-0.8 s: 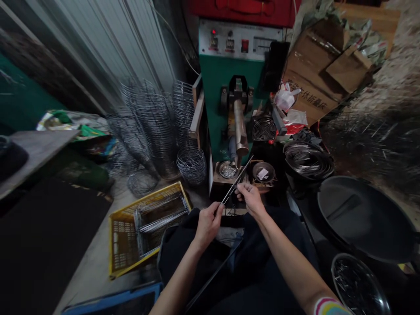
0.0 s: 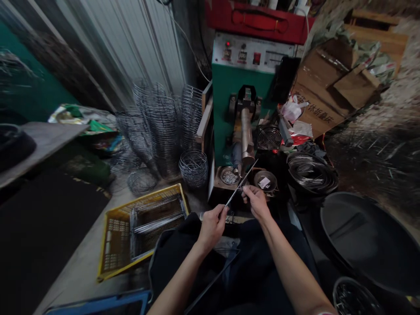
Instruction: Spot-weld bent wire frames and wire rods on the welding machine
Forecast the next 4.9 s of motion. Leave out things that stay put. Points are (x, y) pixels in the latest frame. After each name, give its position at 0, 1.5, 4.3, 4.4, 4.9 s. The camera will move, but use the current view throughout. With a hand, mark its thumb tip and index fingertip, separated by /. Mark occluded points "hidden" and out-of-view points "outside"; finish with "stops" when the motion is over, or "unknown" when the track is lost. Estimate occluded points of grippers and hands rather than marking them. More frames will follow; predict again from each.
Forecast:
bent rectangular wire frame: (236, 190) (240, 181) outside outside hidden
left hand: (227, 209)/(229, 215) (229, 193)/(232, 198) (165, 271)/(161, 278) (151, 303)/outside outside
right hand: (244, 187)/(243, 193) (248, 177)/(251, 186) (288, 227)/(289, 226) (287, 227)/(288, 226) (295, 231)/(293, 230)

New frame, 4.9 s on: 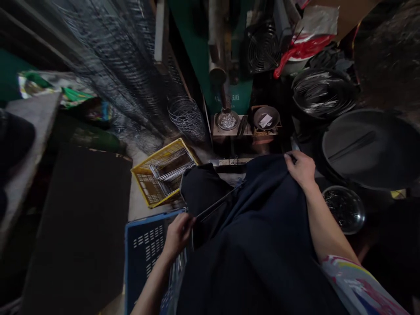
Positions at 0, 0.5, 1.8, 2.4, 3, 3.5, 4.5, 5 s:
bent rectangular wire frame: hidden hidden hidden (222, 177) (232, 174) (232, 173) (234, 172) (237, 173)
straight wire rod: hidden hidden (350, 159) (285, 161) (239, 169) (237, 168) (236, 168) (244, 166)
left hand: (193, 219)/(192, 223) (208, 160)/(206, 161) unknown
right hand: (286, 156)/(285, 156) (357, 172)/(356, 173) (340, 159)/(342, 153) (291, 215)/(288, 175) (250, 215)/(240, 181) (247, 213)/(238, 181) (246, 214)/(237, 182) (248, 209)/(241, 180)

